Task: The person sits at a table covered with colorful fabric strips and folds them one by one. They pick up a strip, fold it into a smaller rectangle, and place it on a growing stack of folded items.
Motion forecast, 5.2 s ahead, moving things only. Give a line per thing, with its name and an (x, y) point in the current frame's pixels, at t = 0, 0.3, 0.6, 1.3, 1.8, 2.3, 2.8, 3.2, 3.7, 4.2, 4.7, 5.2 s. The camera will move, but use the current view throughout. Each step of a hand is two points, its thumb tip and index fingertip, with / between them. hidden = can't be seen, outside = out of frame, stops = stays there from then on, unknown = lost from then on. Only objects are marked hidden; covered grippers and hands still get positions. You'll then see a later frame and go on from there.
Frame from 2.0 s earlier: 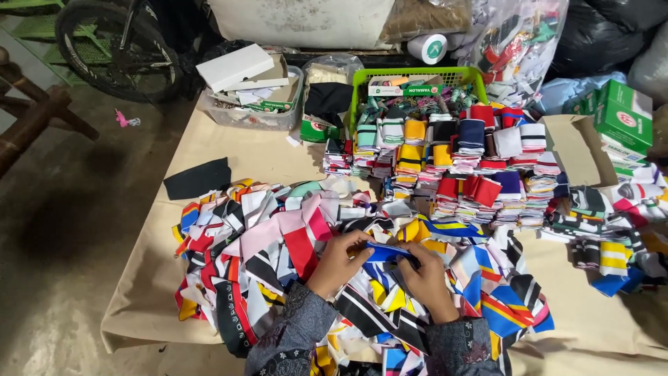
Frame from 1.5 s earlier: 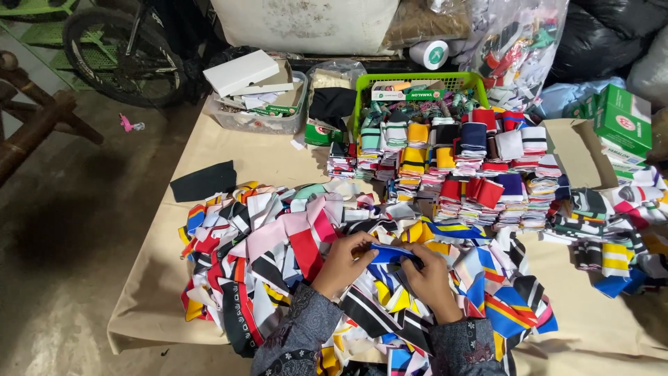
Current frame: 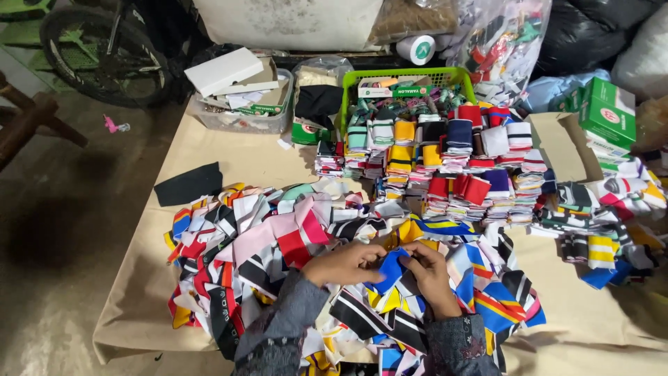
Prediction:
blue fabric strip: (389, 270) (384, 267) (382, 264) (380, 264) (380, 264) (379, 261) (382, 261) (383, 261) (383, 260) (386, 259) stops
left hand: (386, 279)/(393, 261) (391, 261)/(394, 258) (388, 259)/(387, 257) (386, 256)/(386, 255) (384, 257)/(385, 252) (383, 257)/(384, 250) (383, 262)/(385, 246) (381, 257)/(384, 244) (384, 257)/(387, 248) (382, 256)/(384, 246) (386, 256)/(387, 247) (390, 256)/(388, 249)
right hand: (402, 256)/(397, 251) (399, 256)/(394, 249) (397, 255)/(393, 250) (396, 256)/(392, 251) (395, 256)/(392, 251) (402, 253)/(396, 251) (400, 252)/(397, 252) (402, 254)/(397, 252) (401, 254)/(397, 246) (404, 253)/(402, 245) (403, 252)/(400, 243) (405, 247)/(406, 237)

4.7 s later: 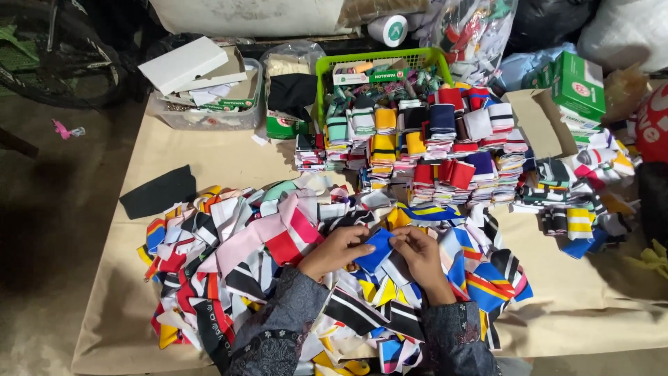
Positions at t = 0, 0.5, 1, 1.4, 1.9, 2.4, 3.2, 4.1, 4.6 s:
blue fabric strip: (376, 251) (379, 250) (378, 245) (376, 240) (371, 243) (376, 241) (364, 221) (364, 224) (361, 226)
left hand: (375, 247)/(374, 238) (378, 248)/(376, 240) (376, 242)/(375, 238) (376, 239)/(373, 232) (372, 238)/(370, 230) (372, 240)/(368, 228) (363, 220)/(362, 209) (360, 226)/(358, 213) (355, 219)/(360, 214)
right hand: (391, 242)/(388, 233) (393, 237)/(392, 227) (393, 236)/(393, 227) (391, 233)/(390, 224) (390, 237)/(388, 228) (393, 227)/(389, 221) (366, 219)/(365, 220) (367, 225)/(361, 221) (372, 225)/(356, 220)

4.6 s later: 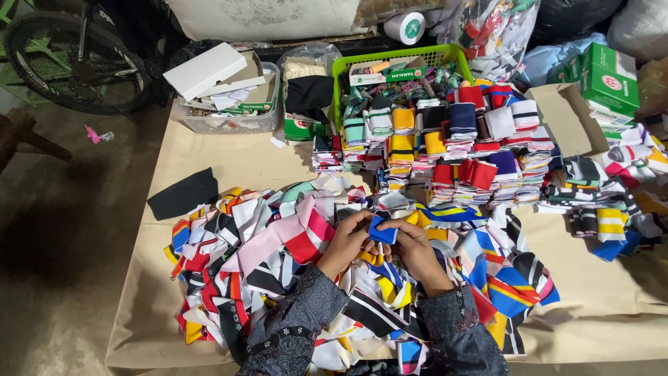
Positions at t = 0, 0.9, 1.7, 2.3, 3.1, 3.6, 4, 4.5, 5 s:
blue fabric strip: (382, 231) (385, 225) (379, 230) (381, 229) (381, 225) (390, 224) (380, 221) (383, 220) (384, 215)

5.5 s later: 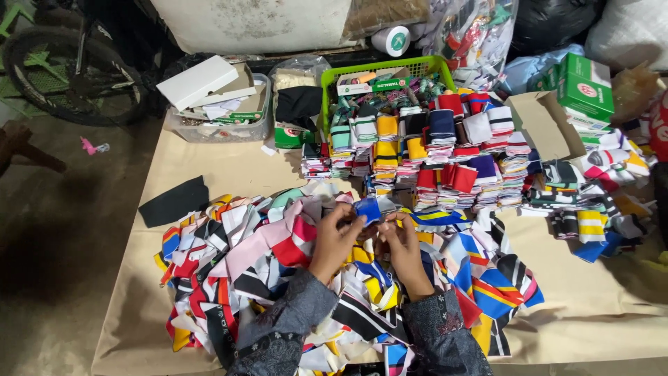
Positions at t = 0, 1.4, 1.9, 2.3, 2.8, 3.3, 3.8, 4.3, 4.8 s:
blue fabric strip: (368, 211) (394, 145) stops
mustard yellow and cream fabric strip: (405, 218) (405, 218) (405, 218) (405, 218) (405, 218) (415, 223) (423, 236) (415, 240) (351, 243)
left hand: (365, 218)/(360, 213) (381, 154)/(376, 142) (358, 252)/(356, 238) (354, 246)/(357, 240) (356, 248)/(356, 241) (419, 226)/(418, 219) (429, 241)/(425, 235) (417, 247)/(415, 237) (308, 228)/(315, 231)
right hand: (385, 223)/(385, 219) (385, 224)/(381, 223) (379, 230)/(376, 230) (412, 261)/(417, 242) (442, 268)/(442, 253) (438, 273)/(436, 266) stops

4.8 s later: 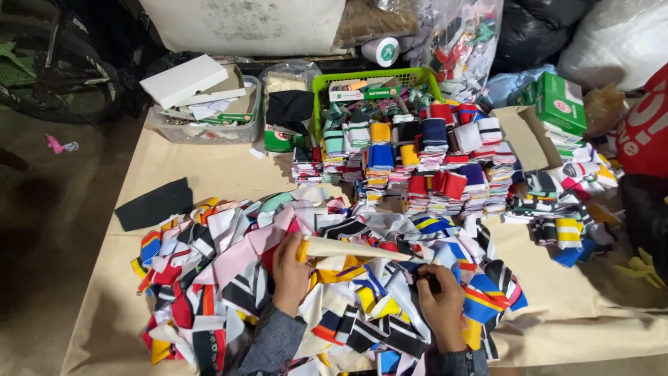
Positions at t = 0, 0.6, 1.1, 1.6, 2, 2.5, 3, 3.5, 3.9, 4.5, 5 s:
mustard yellow and cream fabric strip: (339, 250) (344, 262) (350, 265) (354, 266) (344, 270) (341, 270) (340, 257) (344, 254) (344, 253) (349, 260) (342, 251)
left hand: (297, 235)/(304, 238) (305, 227)/(303, 251) (306, 229)/(302, 254) (313, 229)/(306, 250) (315, 236)/(312, 258) (353, 276)/(357, 251) (327, 239)/(330, 234) (332, 237)/(334, 231) (333, 238)/(332, 230) (343, 250)/(340, 236) (340, 242)/(333, 228)
right hand: (422, 278)/(420, 270) (420, 272)/(421, 260) (433, 268)/(436, 261) (421, 278)/(423, 264) (379, 278)/(379, 267) (332, 246)/(331, 245) (399, 282)/(381, 270) (393, 278)/(391, 269) (391, 279)/(389, 269) (387, 269)/(385, 261) (382, 266)/(382, 256)

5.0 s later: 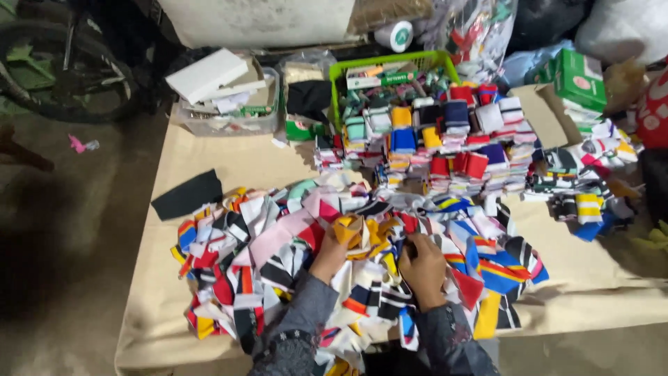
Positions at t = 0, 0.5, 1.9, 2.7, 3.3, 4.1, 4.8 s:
mustard yellow and cream fabric strip: (364, 235) (358, 234) (359, 237) (368, 233) (354, 222) (370, 227) hidden
yellow fabric strip with dark stripe: (339, 369) (339, 369) (367, 362) (425, 266) (427, 302) stops
long white and dark green fabric strip: hidden hidden hidden hidden (354, 270) (381, 264) (376, 233)
left hand: (364, 226)/(356, 213) (357, 227)/(344, 219) (354, 223)/(354, 219) (389, 252)/(381, 236) (383, 231)/(364, 229) (369, 233)/(350, 220) (330, 225)/(345, 218)
right hand: (404, 247)/(405, 237) (403, 252)/(402, 239) (366, 375)/(359, 371) (411, 259)/(429, 225) (460, 253)/(475, 230) (422, 235)/(414, 224) (420, 234)/(408, 245)

